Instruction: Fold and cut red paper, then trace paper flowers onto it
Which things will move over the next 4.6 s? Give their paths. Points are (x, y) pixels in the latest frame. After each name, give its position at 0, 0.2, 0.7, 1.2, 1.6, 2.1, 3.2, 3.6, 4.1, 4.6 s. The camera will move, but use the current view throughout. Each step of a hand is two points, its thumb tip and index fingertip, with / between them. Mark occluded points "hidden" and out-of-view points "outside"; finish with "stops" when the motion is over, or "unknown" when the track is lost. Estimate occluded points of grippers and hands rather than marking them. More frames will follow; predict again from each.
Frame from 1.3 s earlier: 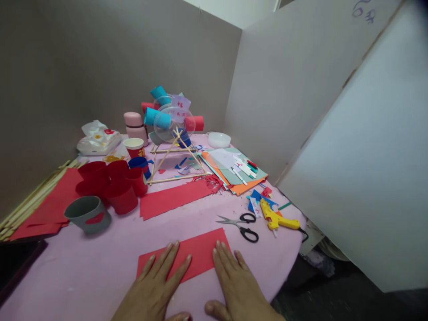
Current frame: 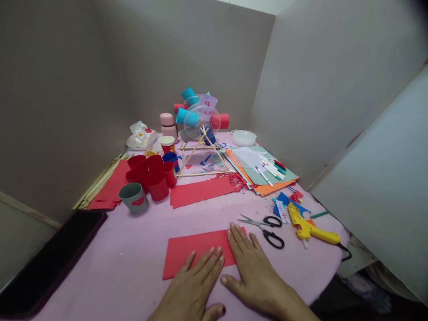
black-handled scissors: (263, 228) (263, 228) (263, 228) (263, 228) (263, 228) (263, 228) (261, 222) (268, 223) (276, 244) (272, 245)
left hand: (218, 307)/(226, 261) (190, 311)/(199, 265) (185, 277)/(190, 247) (193, 258)/(198, 235) (179, 262)/(177, 235) (202, 262)/(204, 237) (205, 268)/(208, 239) (232, 251)/(232, 224) (231, 250)/(234, 225) (230, 249)/(233, 231)
right hand: (224, 279)/(227, 234) (224, 270)/(227, 233) (227, 265)/(227, 234) (192, 292)/(201, 239) (224, 269)/(237, 228) (204, 272)/(209, 233) (269, 239)/(265, 226) (276, 236)/(271, 233) (283, 249)/(279, 251) (281, 252)/(276, 253)

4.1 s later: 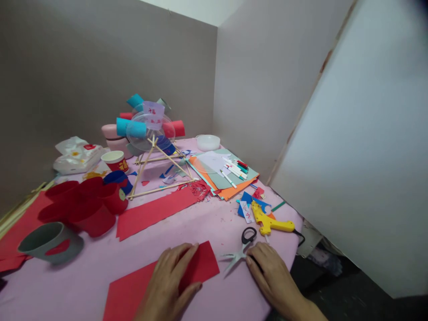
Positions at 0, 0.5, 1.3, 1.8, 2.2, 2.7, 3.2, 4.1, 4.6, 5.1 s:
black-handled scissors: (241, 254) (238, 256) (240, 253) (239, 254) (240, 254) (235, 253) (227, 248) (221, 263) stops
red paper sheet: (163, 281) (162, 285) (165, 282) (164, 284) (160, 299) (155, 303) (167, 290) (155, 288) stops
left hand: (194, 278)/(195, 246) (193, 277)/(195, 254) (196, 278)/(196, 250) (195, 276)/(189, 249) (169, 275)/(163, 279) (159, 274)/(142, 295) (159, 279)/(156, 300) (181, 270)/(191, 248) (199, 279)/(210, 255) unknown
right hand: (248, 257)/(245, 261) (247, 261)/(243, 264) (249, 259)/(246, 261) (249, 259)/(246, 263) (247, 262)/(245, 262) (244, 264)/(241, 264) (239, 252)/(236, 255) (230, 267)/(227, 270) (234, 265)/(226, 267) (235, 269)/(222, 262)

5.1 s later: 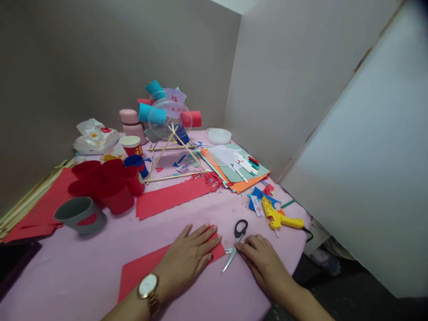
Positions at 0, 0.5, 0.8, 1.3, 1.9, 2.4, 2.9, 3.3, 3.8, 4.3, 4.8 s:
black-handled scissors: (235, 249) (232, 249) (234, 253) (230, 257) (222, 260) (220, 265) (219, 267) (212, 270) (208, 274) (197, 279) (192, 288)
right hand: (246, 255)/(233, 248) (246, 257)/(231, 249) (247, 262)/(232, 251) (244, 266)/(228, 254) (239, 272)/(222, 258) (234, 280)/(216, 263) (233, 279)/(216, 264) (228, 283)/(210, 268) (223, 289)/(204, 273) (214, 295)/(197, 278) (208, 303)/(190, 285)

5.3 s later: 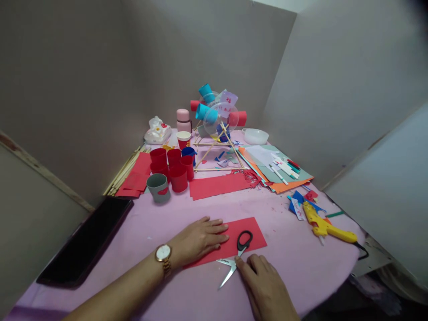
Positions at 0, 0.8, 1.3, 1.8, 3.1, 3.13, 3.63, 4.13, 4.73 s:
black-handled scissors: (236, 260) (215, 265) (210, 272) (201, 271) (227, 261) (238, 247) (277, 163) (286, 161) (286, 161)
red paper sheet: (224, 241) (225, 241) (226, 242) (226, 242) (218, 242) (218, 242) (228, 233) (222, 239) (232, 201)
left hand: (221, 246)/(230, 241) (221, 247)/(231, 241) (222, 248)/(231, 241) (213, 246)/(223, 238) (210, 242)/(222, 235) (210, 241)/(222, 234) (206, 240)/(220, 227) (208, 242)/(218, 224) (221, 192)/(220, 186)
right hand: (252, 274)/(235, 258) (238, 274)/(222, 261) (234, 280)/(218, 265) (227, 277)/(212, 264) (248, 253)/(239, 246) (248, 253)/(239, 246) (262, 170)/(264, 167) (237, 237)/(236, 221) (247, 196)/(245, 204)

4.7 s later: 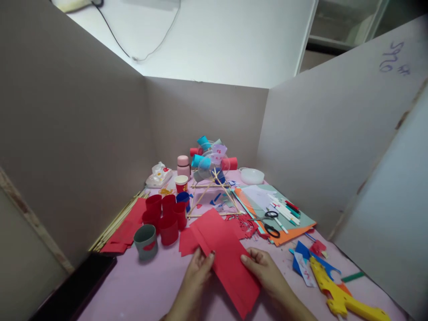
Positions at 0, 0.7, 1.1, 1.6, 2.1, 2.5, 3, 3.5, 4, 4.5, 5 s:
red paper sheet: (225, 260) (216, 255) (222, 268) (227, 275) (226, 261) (226, 268) (228, 284) (211, 259) (207, 246) (206, 247) (232, 276)
red paper strip: hidden hidden (261, 224) (259, 226) (259, 226) (259, 226) (259, 226) (260, 222) (259, 226) (245, 229) (243, 238)
left hand: (211, 250)/(214, 239) (211, 252)/(215, 250) (215, 253)/(216, 251) (214, 255)/(211, 241) (218, 263)/(226, 267) (221, 266)/(227, 279) (213, 260)/(217, 271) (209, 252)/(206, 257) (216, 230)/(214, 223) (214, 227)/(212, 220) unknown
right hand: (240, 254)/(241, 264) (241, 251)/(240, 259) (266, 229)/(264, 228) (232, 249)/(234, 258) (238, 251)/(238, 251) (247, 262)/(233, 257) (240, 257)/(233, 255) (254, 238)/(253, 238) (266, 243)/(269, 232) (249, 244)/(247, 244) (240, 263)/(236, 250)

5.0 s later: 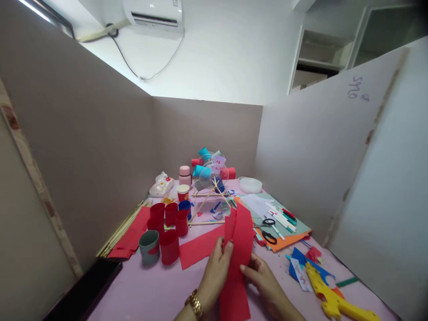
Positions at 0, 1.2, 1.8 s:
red paper sheet: (232, 278) (237, 252) (230, 275)
red paper strip: (241, 243) (255, 232) (231, 273)
red paper strip: (203, 246) (235, 241) (229, 273)
right hand: (239, 266)/(235, 254) (244, 253)/(243, 243) (230, 289)/(229, 266)

